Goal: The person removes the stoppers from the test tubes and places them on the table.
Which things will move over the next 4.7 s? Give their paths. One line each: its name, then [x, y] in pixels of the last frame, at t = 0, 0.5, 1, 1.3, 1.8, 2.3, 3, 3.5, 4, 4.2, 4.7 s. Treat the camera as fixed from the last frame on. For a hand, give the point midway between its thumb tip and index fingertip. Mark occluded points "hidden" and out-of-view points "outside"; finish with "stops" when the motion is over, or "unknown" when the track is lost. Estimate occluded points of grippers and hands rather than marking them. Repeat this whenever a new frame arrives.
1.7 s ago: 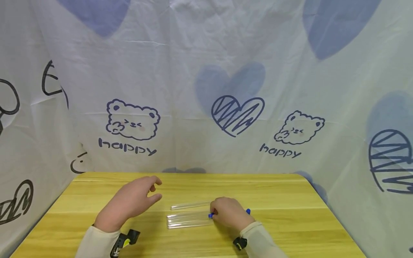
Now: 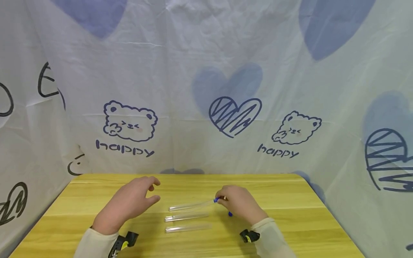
clear test tube: [192, 206] [193, 183] [192, 180] [192, 182] [191, 183] stops
blue stopper: [216, 201] [222, 179] [222, 180] [222, 180] [222, 181] [219, 182] [218, 186] [218, 188] [220, 185] [220, 184] [224, 181]
left hand: [162, 189] [170, 180] [168, 181] [168, 184] [167, 187] [165, 187] [165, 181] [165, 181] [169, 188] [169, 186] [167, 182]
right hand: [214, 198] [219, 178] [218, 177] [218, 178] [217, 179] [215, 181] [213, 185] [213, 187] [215, 184] [215, 183] [219, 181]

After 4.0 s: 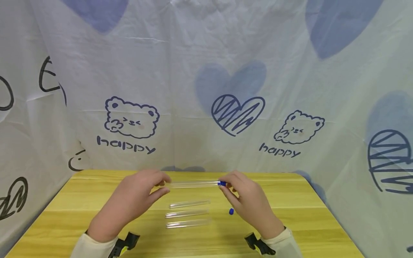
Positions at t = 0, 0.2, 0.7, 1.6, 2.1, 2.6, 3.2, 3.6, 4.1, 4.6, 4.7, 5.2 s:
clear test tube: [192, 185] [192, 185] [191, 183] [190, 198] [189, 204] [187, 213] stops
left hand: [170, 185] [170, 184] [169, 180] [174, 193] [175, 197] [171, 200] [168, 206] [167, 208] [167, 207] [166, 184] [163, 182] [161, 182]

